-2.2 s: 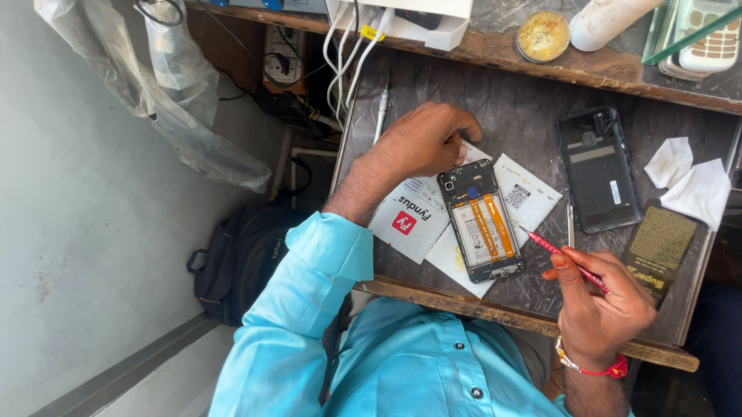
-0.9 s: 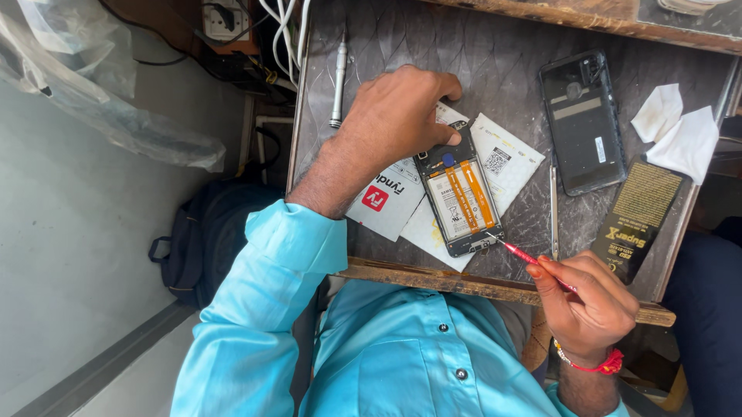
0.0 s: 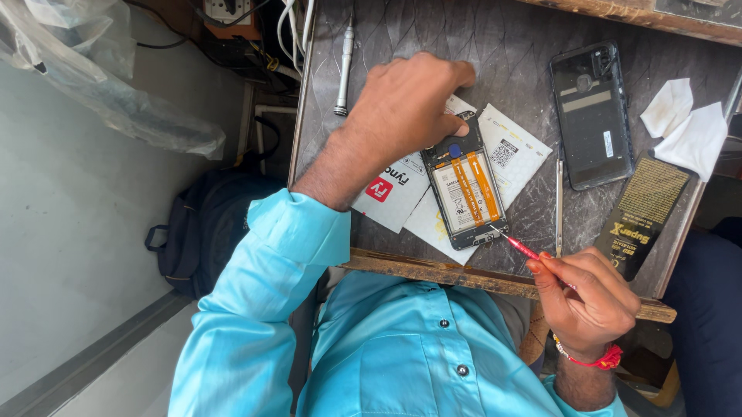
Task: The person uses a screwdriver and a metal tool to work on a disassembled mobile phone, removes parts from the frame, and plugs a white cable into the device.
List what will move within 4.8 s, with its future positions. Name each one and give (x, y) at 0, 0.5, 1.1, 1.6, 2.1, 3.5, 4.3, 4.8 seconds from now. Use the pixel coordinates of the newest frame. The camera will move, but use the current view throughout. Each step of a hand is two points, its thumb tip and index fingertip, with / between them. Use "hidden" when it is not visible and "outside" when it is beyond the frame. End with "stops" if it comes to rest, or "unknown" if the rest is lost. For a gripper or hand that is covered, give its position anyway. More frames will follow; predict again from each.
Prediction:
red precision screwdriver: (536, 256) (536, 257) (535, 258) (556, 265) (571, 254) (548, 243) (555, 244) (575, 260)
left hand: (463, 129)/(467, 83) (499, 183)/(510, 158) (487, 198)/(512, 185) (482, 212)/(512, 202) (476, 201)/(509, 200) (463, 216)/(507, 205) (471, 218)/(514, 195) (470, 232)/(516, 202)
right hand: (531, 257)/(547, 254) (527, 258)/(545, 258) (526, 260)/(543, 260) (543, 259)/(564, 262) (577, 258)/(580, 252) (550, 241)/(559, 238) (560, 240)/(565, 243) (584, 267)/(611, 255)

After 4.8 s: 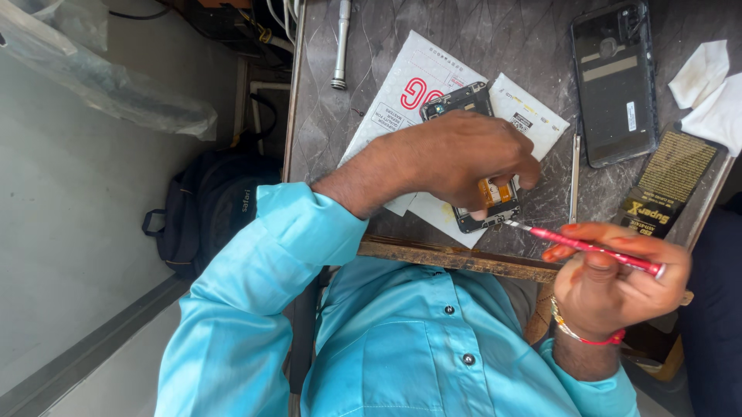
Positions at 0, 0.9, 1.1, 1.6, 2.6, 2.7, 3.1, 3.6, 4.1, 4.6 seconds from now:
red precision screwdriver: (586, 247) (539, 248) (538, 249) (509, 225) (509, 226) (503, 226) (511, 227) (533, 233) (700, 203) (698, 192)
left hand: (474, 217)/(525, 186) (458, 219)/(512, 198) (458, 220)/(514, 197) (457, 220)/(512, 198) (456, 222)/(516, 198) (457, 223)/(517, 199) (457, 225)/(517, 199) (462, 221)/(517, 198) (472, 230)/(531, 207) (470, 230)/(533, 208)
right hand: (596, 255)/(624, 241) (532, 245)/(568, 245) (531, 243)/(570, 246) (509, 244)/(526, 232) (508, 250)/(528, 219) (511, 242)/(529, 235) (507, 251)/(538, 233) (529, 247)/(553, 233) (691, 203)/(708, 195) (691, 191)/(710, 182)

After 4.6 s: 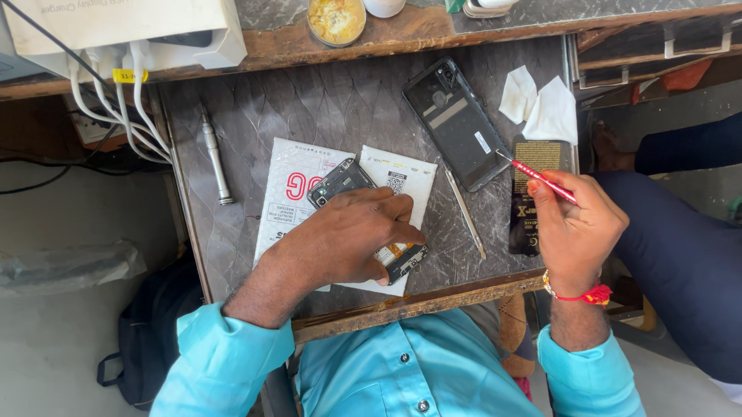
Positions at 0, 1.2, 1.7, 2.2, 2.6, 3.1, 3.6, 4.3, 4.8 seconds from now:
opened black smartphone: (369, 221) (371, 216) (371, 215) (370, 214) (371, 213) (371, 213) (375, 210) stops
red precision screwdriver: (543, 181) (446, 273) (446, 272) (446, 274) (441, 278) (421, 285) (415, 287) (408, 284) (414, 278)
right hand: (538, 181)/(546, 171) (450, 278)/(458, 264) (448, 278)/(456, 262) (451, 277)/(458, 266) (449, 284)/(456, 272) (449, 301)/(436, 288) (448, 310)/(428, 295) (415, 303)/(429, 289) (419, 300)/(438, 275)

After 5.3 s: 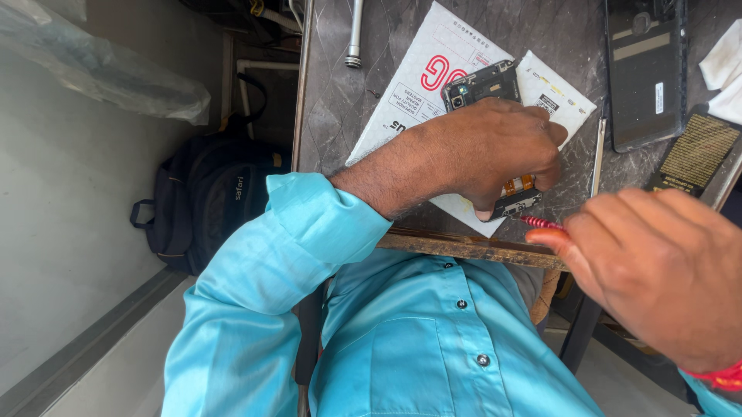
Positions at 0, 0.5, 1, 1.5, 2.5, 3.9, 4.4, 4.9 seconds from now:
opened black smartphone: (493, 141) (493, 142) (491, 141) (504, 148) (550, 188) (560, 173) (525, 169) (515, 165)
red precision screwdriver: (544, 224) (543, 227) (538, 224) (658, 231) (595, 215) (568, 193) stops
left hand: (480, 213)/(541, 188) (480, 214)/(541, 189) (481, 212)/(538, 188) (528, 205)/(609, 149) (368, 74)/(346, 14) (318, 170)/(312, 153) (449, 188)/(445, 148) (444, 184)/(444, 145)
right hand: (547, 253)/(589, 238) (545, 251)/(590, 244) (538, 236)/(573, 240) (668, 238)/(680, 239) (624, 249)/(647, 249) (516, 233)/(643, 167) (499, 225)/(598, 158) (494, 217)/(579, 150)

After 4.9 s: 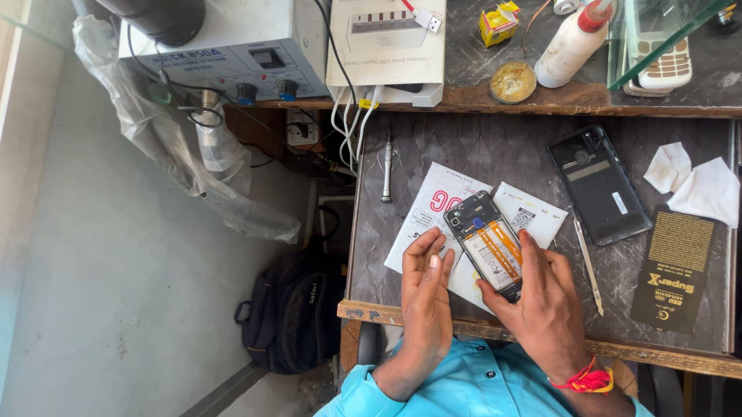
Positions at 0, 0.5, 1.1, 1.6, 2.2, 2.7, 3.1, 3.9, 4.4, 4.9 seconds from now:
opened black smartphone: (489, 244) (526, 256) (473, 267) (471, 275) (462, 261) (474, 263) (472, 258) (461, 249) (483, 231) (483, 231)
left hand: (432, 257)/(433, 232) (443, 260)/(440, 228) (443, 236)/(470, 208) (441, 237)/(479, 213) (404, 223)/(492, 203) (409, 262)/(532, 218) (399, 239)/(521, 217) (400, 228)/(460, 195) (473, 256)/(450, 203) (418, 277)/(394, 225)
right hand: (480, 284)/(526, 230) (571, 268)/(522, 259) (484, 316)/(489, 268) (462, 343)/(520, 266) (471, 346)/(525, 280) (471, 337)/(534, 293) (468, 334)/(499, 298) (483, 303)/(485, 271) (526, 254)/(506, 242) (509, 262)/(508, 230)

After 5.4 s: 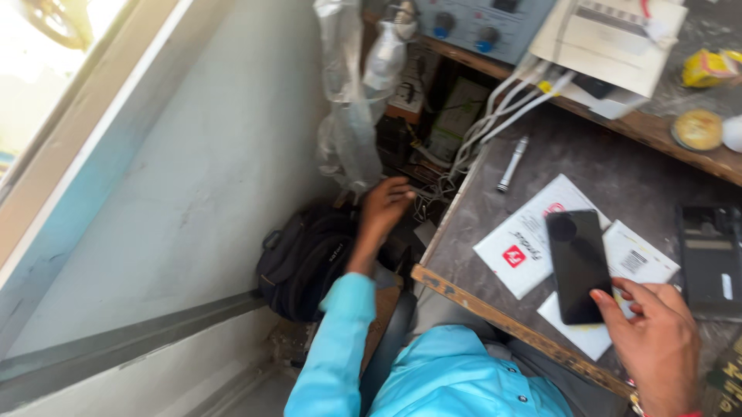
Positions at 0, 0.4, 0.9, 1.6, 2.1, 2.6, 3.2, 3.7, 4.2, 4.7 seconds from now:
bunch of white charging cables: (470, 145) (448, 167) (400, 186) (367, 239) (492, 336) outside outside outside outside outside
left hand: (414, 196)/(406, 180) (446, 193)/(441, 184) (370, 213)/(375, 210) (319, 233)/(326, 246) (390, 263)/(397, 255) (714, 374)/(676, 364) (682, 339)/(661, 308) outside outside/(738, 271) outside
right hand: (596, 298)/(618, 278) (609, 316)/(622, 311) (443, 376)/(439, 359) (430, 380)/(421, 369) (732, 416)/(695, 370) (713, 352)/(734, 330) outside/(720, 223) outside/(735, 253) outside/(722, 262) outside/(707, 278)

